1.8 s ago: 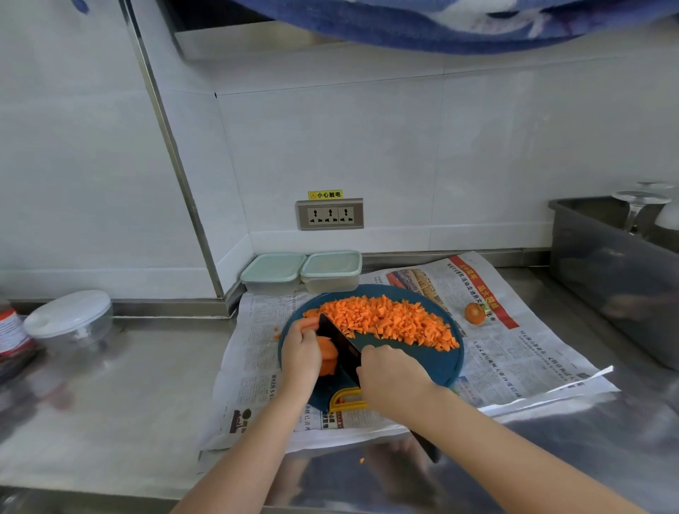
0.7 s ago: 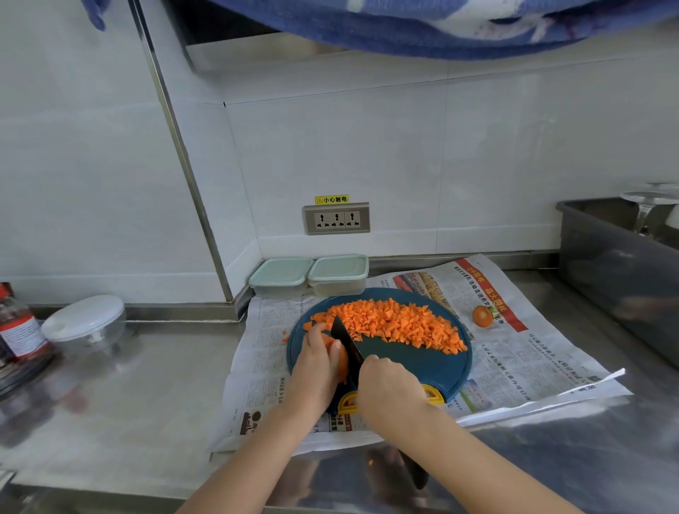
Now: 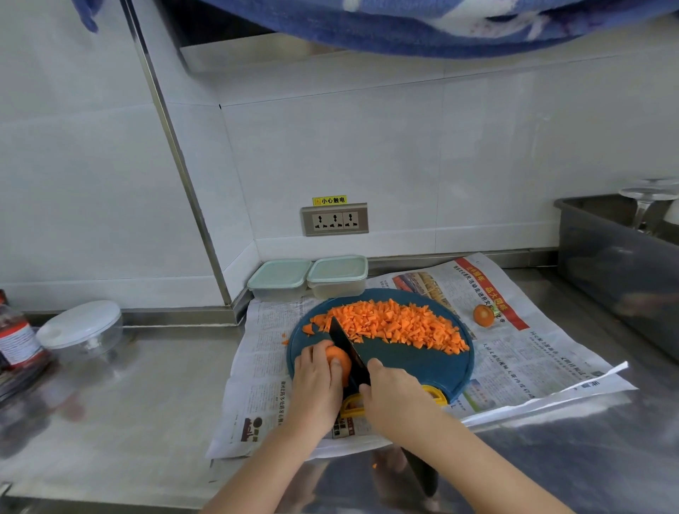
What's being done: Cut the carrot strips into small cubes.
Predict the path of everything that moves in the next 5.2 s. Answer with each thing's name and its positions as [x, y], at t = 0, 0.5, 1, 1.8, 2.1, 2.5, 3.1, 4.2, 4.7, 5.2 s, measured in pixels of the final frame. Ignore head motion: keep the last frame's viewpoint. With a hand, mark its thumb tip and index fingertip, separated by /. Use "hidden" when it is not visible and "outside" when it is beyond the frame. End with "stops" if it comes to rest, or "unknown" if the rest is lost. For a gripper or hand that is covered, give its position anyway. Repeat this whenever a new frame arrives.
black kitchen knife: [353, 358] [354, 351] [355, 351] [353, 353] [351, 353] [340, 349] [349, 352] [330, 344] [344, 347] [342, 357]
left hand: [331, 353]/[329, 333] [336, 357]/[327, 340] [332, 357]/[319, 351] [331, 356]/[322, 353] [334, 356]/[325, 354] [333, 358]/[326, 357] [329, 359]/[321, 361] [332, 361]/[323, 362] [327, 365]/[318, 370] [329, 362]/[313, 364]
right hand: [362, 381]/[368, 379] [367, 357]/[380, 376] [369, 358]/[383, 374] [368, 360]/[382, 375] [370, 348]/[370, 363] [360, 366]/[364, 381] [364, 354]/[379, 378] [351, 355]/[353, 365] [359, 346]/[368, 363] [358, 363]/[374, 379]

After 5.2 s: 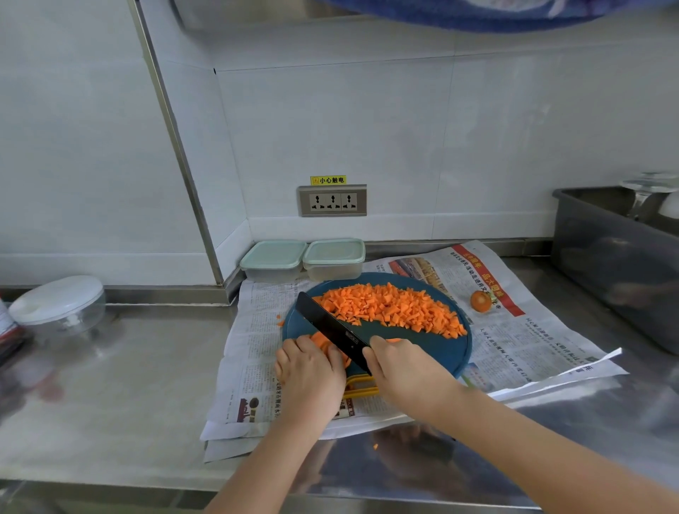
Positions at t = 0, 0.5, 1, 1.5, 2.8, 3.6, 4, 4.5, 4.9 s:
black kitchen knife: [344, 338] [337, 334] [322, 328] [342, 334] [320, 333] [336, 338] [335, 339] [325, 336] [319, 333]
left hand: [328, 344]/[311, 346] [327, 339]/[313, 342] [325, 340]/[314, 342] [319, 342]/[311, 344] [323, 337]/[314, 347] [318, 339]/[307, 346] [315, 338]/[309, 343] [315, 337]/[307, 350] [322, 335]/[307, 345]
right hand: [361, 345]/[376, 361] [358, 345]/[365, 361] [342, 341]/[344, 349] [358, 334]/[372, 357] [345, 344]/[348, 348] [354, 342]/[362, 362] [348, 336]/[364, 362] unknown

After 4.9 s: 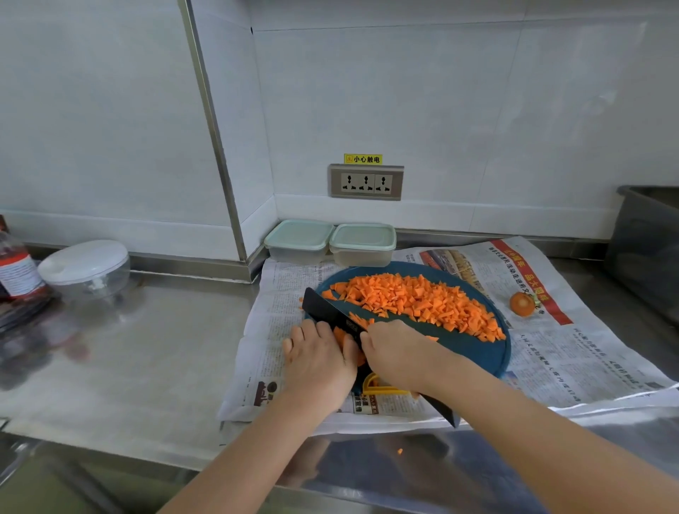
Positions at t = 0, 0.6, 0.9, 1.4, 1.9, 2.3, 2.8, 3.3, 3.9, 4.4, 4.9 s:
black kitchen knife: [344, 322] [347, 323] [363, 325] [358, 330] [349, 330] [341, 326] [357, 323] [354, 334] [351, 331] [345, 334] [342, 329]
bunch of carrot slices and strips: [345, 339] [350, 351] [351, 350] [350, 353] [350, 355] [347, 355] [353, 348] [348, 354] [349, 355] [344, 354] [342, 352]
left hand: [348, 325]/[330, 333] [346, 329]/[344, 355] [345, 330]/[343, 356] [345, 347]/[339, 364] [349, 349]/[354, 363] [342, 348]/[346, 362] [342, 350]/[338, 362] [345, 349]/[348, 361] [343, 350]/[345, 358] stops
right hand: [368, 334]/[370, 348] [368, 326]/[371, 348] [381, 323]/[393, 354] [378, 329]/[394, 360] [368, 335]/[379, 355] [360, 339]/[364, 360] [376, 321]/[384, 349] [373, 332]/[386, 364] [371, 328]/[382, 359] [363, 347]/[363, 370] [369, 347]/[364, 350]

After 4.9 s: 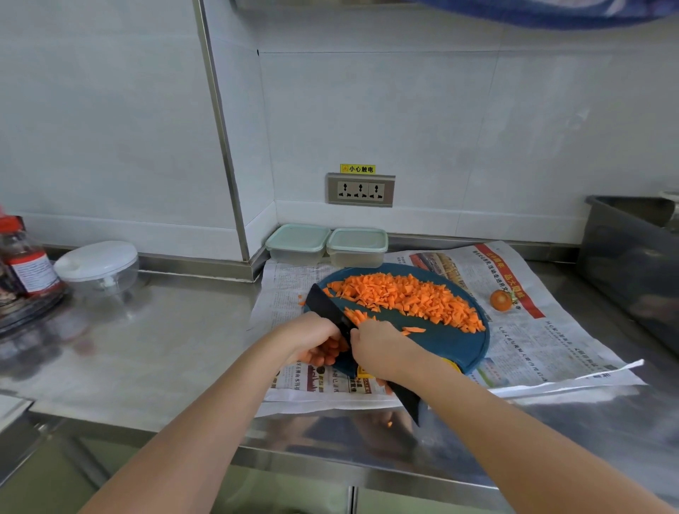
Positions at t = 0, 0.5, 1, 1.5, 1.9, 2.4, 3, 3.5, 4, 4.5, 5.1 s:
black kitchen knife: [339, 321] [350, 322] [346, 327] [344, 326] [338, 330] [340, 330] [427, 293] [439, 297] [441, 299] [435, 306] [442, 326]
bunch of carrot slices and strips: [339, 342] [345, 341] [339, 343] [358, 317] [355, 319] [357, 320] [366, 327] [372, 320] [375, 316] [386, 320] [374, 331]
left hand: [336, 343]/[341, 350] [346, 341]/[334, 355] [337, 340]/[339, 353] [336, 343]/[335, 353] [331, 345]/[332, 354] [333, 346]/[331, 356] [378, 327]/[317, 312] [391, 313]/[331, 300] [417, 320]/[353, 304] [400, 320]/[379, 308] [383, 346]/[388, 328]
right hand: [364, 337]/[359, 341] [374, 323]/[376, 347] [364, 329]/[365, 345] [360, 329]/[365, 353] [363, 337]/[362, 343] [359, 330]/[353, 346] [442, 298]/[445, 326] [454, 306]/[456, 331] [455, 307]/[455, 333] [450, 314]/[453, 341] [459, 330]/[474, 358]

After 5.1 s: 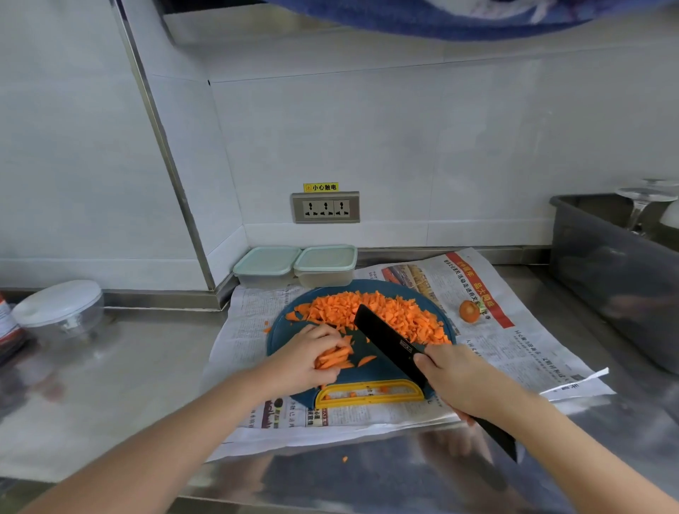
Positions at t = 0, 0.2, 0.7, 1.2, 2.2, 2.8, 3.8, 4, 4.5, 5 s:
black kitchen knife: [397, 347] [396, 351] [403, 342] [402, 343] [380, 354] [369, 355] [341, 340] [349, 337] [352, 346] [352, 349]
bunch of carrot slices and strips: [335, 354] [332, 352] [337, 351] [297, 354] [330, 352] stops
left hand: [343, 370]/[351, 349] [340, 371]/[352, 331] [365, 371]/[355, 336] [368, 360]/[352, 356] [352, 359]/[312, 314] [353, 363]/[323, 320] [345, 362]/[328, 336] [348, 363]/[320, 323] [347, 358]/[315, 331] [341, 352]/[323, 333]
right hand: [415, 349]/[429, 378] [423, 389]/[424, 380] [420, 359]/[416, 353] [413, 350]/[427, 368] [399, 354]/[417, 378] [388, 362]/[405, 387] [366, 347]/[367, 366] [367, 336]/[373, 357] [371, 351]/[386, 377] [366, 353]/[381, 379]

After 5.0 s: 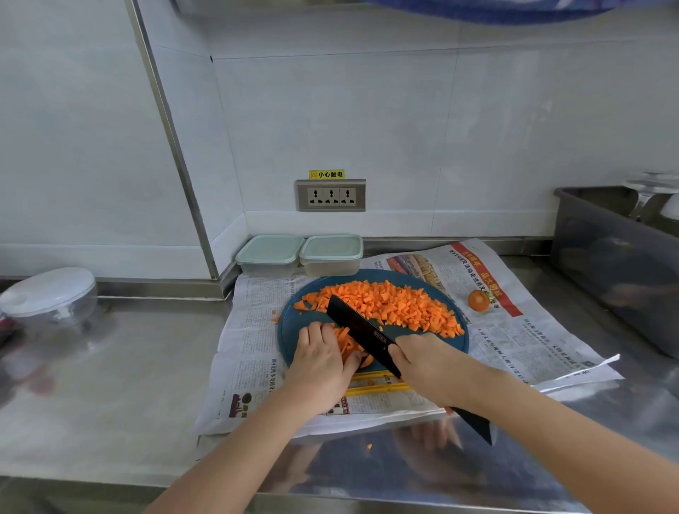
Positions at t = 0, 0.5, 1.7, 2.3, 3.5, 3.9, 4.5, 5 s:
black kitchen knife: [371, 338] [348, 325] [382, 330] [368, 339] [366, 326] [360, 341] [330, 325] [352, 329]
bunch of carrot slices and strips: [349, 344] [347, 346] [349, 338] [346, 344] [341, 346] [342, 348] [340, 349] [335, 346]
left hand: [358, 341]/[337, 323] [371, 355]/[335, 326] [370, 346]/[328, 324] [361, 346]/[331, 322] [364, 352]/[314, 316] [353, 351]/[324, 325] [359, 351]/[331, 343] [363, 354]/[310, 318]
right hand: [386, 342]/[402, 367] [374, 344]/[376, 354] [410, 323]/[410, 359] [387, 349]/[402, 365] [385, 335]/[403, 358] [377, 353]/[394, 373] [351, 340]/[351, 346] [371, 339]/[389, 361]

